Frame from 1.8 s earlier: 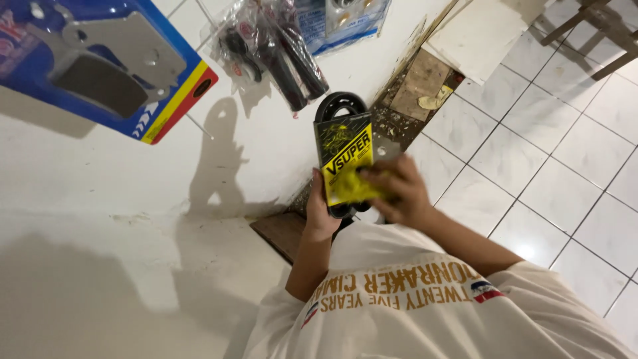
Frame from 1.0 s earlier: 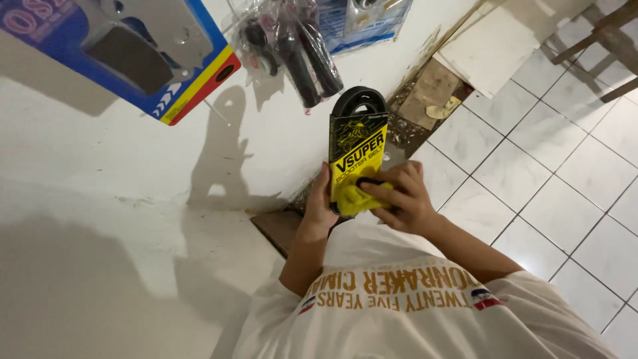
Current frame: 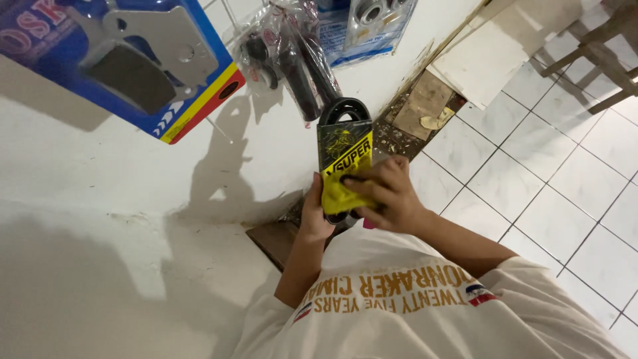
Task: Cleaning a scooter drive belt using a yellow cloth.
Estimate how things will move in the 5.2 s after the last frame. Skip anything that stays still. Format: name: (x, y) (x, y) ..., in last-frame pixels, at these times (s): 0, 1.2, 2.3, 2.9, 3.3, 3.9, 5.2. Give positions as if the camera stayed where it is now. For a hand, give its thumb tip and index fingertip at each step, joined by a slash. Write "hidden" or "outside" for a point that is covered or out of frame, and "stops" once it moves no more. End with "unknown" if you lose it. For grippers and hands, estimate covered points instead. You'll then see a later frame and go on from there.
black scooter belt in yellow and black sleeve: (345, 158) (358, 166) (364, 168) (355, 162) (353, 166) (340, 156) (325, 155)
yellow cloth with black trim: (345, 194) (369, 149) (376, 130) (350, 180) (361, 152) (345, 186) (369, 203)
left hand: (314, 175)/(343, 168) (327, 181)/(355, 176) (335, 183)/(355, 181) (320, 180)/(344, 172) (319, 179)/(344, 172) (311, 174)/(341, 165) (294, 177)/(331, 155)
right hand: (357, 210)/(349, 182) (383, 161)/(384, 134) (384, 146)/(387, 116) (359, 197)/(355, 167) (369, 176)/(365, 147) (360, 192)/(348, 171) (383, 209)/(365, 192)

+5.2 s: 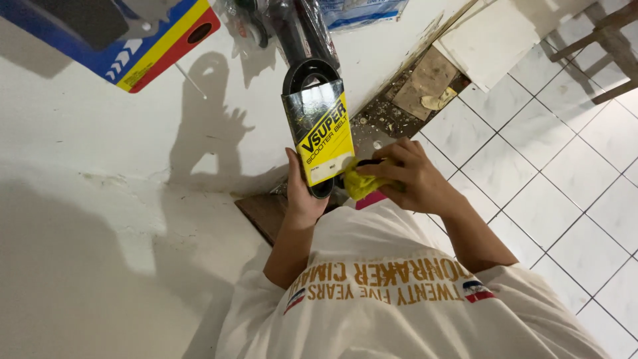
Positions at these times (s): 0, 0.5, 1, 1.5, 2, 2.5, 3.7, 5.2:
black scooter belt in yellow and black sleeve: (320, 130) (333, 126) (336, 126) (336, 129) (339, 126) (345, 127) (336, 123) (345, 133)
yellow cloth with black trim: (364, 182) (344, 191) (339, 190) (368, 174) (380, 166) (362, 181) (358, 172) (355, 160)
left hand: (286, 150)/(327, 129) (300, 152)/(341, 140) (302, 150)/(349, 138) (309, 153)/(339, 137) (310, 148)/(339, 133) (311, 146)/(348, 136) (305, 145)/(340, 131) (311, 151)/(341, 144)
right hand: (378, 189)/(360, 170) (355, 204)/(341, 183) (354, 198)/(339, 181) (380, 190)/(374, 165) (387, 182)/(380, 164) (365, 193)/(356, 174) (368, 186)/(360, 160) (372, 167)/(359, 144)

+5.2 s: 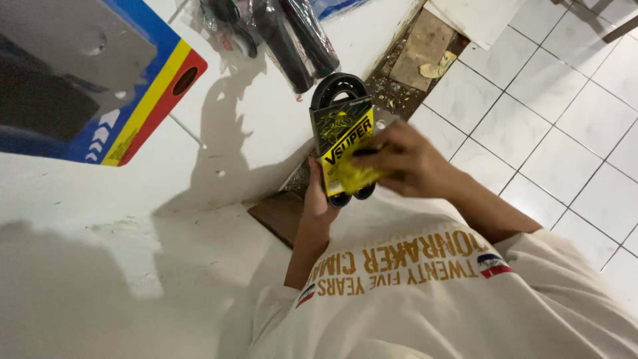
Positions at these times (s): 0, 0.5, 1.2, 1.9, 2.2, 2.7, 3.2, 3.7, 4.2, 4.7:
black scooter belt in yellow and black sleeve: (343, 138) (353, 147) (361, 142) (360, 146) (355, 135) (357, 147) (356, 148) (353, 146) (356, 143) (362, 148)
yellow cloth with black trim: (357, 172) (352, 174) (357, 189) (372, 126) (353, 188) (389, 121) (385, 121) (351, 190) (347, 194) (348, 195)
left hand: (311, 161)/(340, 149) (322, 169)/(347, 159) (328, 164)/(352, 157) (328, 163)/(352, 153) (321, 158)/(352, 149) (321, 164)/(353, 153) (326, 168)/(348, 156) (319, 169)/(345, 161) (322, 167)/(346, 159) (324, 170)/(349, 166)
right hand: (376, 176)/(360, 156) (370, 180)/(354, 155) (374, 201)/(353, 186) (380, 153)/(371, 124) (370, 199)/(352, 183) (395, 150)/(391, 116) (393, 143)/(394, 108) (369, 194)/(352, 171) (363, 203)/(343, 184) (367, 208)/(345, 187)

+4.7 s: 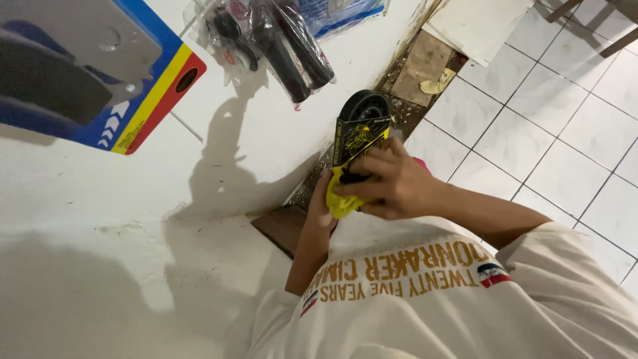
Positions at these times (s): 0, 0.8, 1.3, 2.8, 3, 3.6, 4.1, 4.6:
black scooter belt in yellow and black sleeve: (361, 150) (366, 151) (361, 147) (352, 141) (359, 146) (349, 139) (339, 139) (344, 143)
yellow cloth with black trim: (345, 193) (358, 175) (351, 183) (345, 189) (352, 159) (351, 188) (362, 157) (378, 139)
left hand: (324, 172)/(349, 167) (337, 176)/(358, 174) (329, 173)/(350, 166) (323, 165)/(346, 158) (350, 180)/(358, 163) (320, 165)/(346, 153) (311, 162)/(333, 149) (314, 165)/(339, 154)
right hand: (365, 206)/(341, 186) (375, 184)/(358, 159) (368, 193)/(349, 169) (362, 201)/(339, 179) (364, 177)/(348, 145) (366, 203)/(342, 180) (376, 174)/(358, 145) (387, 162)/(373, 130)

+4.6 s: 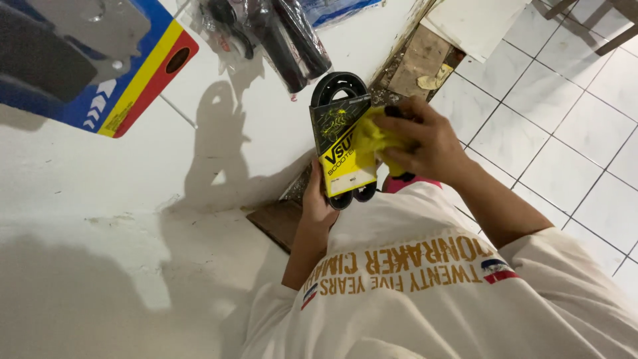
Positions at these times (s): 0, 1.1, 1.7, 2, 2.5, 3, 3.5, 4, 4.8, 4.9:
black scooter belt in yellow and black sleeve: (344, 141) (349, 147) (344, 147) (349, 153) (355, 156) (357, 155) (358, 154) (358, 154) (343, 157) (347, 158)
yellow cloth with black trim: (378, 136) (389, 121) (380, 141) (392, 120) (396, 113) (386, 122) (377, 140) (366, 145) (375, 127) (367, 137)
left hand: (314, 163)/(339, 151) (316, 166)/(339, 155) (317, 175)/(340, 161) (325, 183)/(345, 163) (331, 184)/(346, 167) (336, 183)/(350, 170) (334, 181)/(351, 165) (336, 181)/(350, 172) (319, 184)/(337, 165) (326, 186)/(342, 167)
right hand: (387, 159)/(373, 127) (395, 147)/(387, 111) (389, 155)/(379, 124) (397, 142)/(388, 108) (404, 134)/(400, 95) (395, 143)/(387, 108) (391, 152)/(375, 125) (382, 159)/(365, 129) (387, 144)/(373, 115) (379, 151)/(365, 123)

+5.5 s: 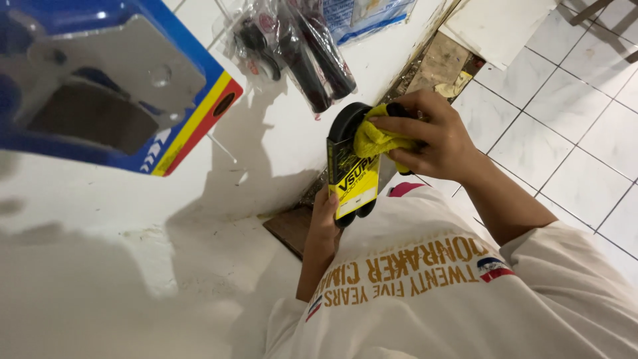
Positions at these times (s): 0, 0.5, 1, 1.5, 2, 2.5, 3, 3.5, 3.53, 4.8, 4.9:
black scooter belt in yellow and black sleeve: (354, 167) (358, 166) (368, 157) (373, 159) (371, 160) (363, 158) (348, 155) (352, 172) (351, 174) (382, 218) (381, 209)
yellow cloth with black trim: (381, 137) (384, 137) (378, 150) (382, 151) (398, 122) (414, 118) (403, 129) (391, 146) (387, 150) (424, 162) (423, 169)
left hand: (334, 196)/(347, 177) (338, 193)/(351, 178) (350, 184)/(357, 176) (353, 185)/(364, 173) (347, 186)/(358, 173) (333, 184)/(359, 169) (333, 186)/(343, 163) (339, 185)/(345, 166) (337, 184)/(346, 166) (361, 216)/(375, 187) (360, 210)/(375, 185)
right hand: (391, 153)/(378, 121) (392, 151)/(381, 122) (392, 163)/(384, 129) (392, 168)/(390, 132) (404, 151)/(406, 114) (412, 142)/(420, 102) (408, 148)/(407, 112) (400, 171)/(392, 130) (397, 177)/(388, 136) (431, 162)/(398, 151) (438, 174)/(406, 148)

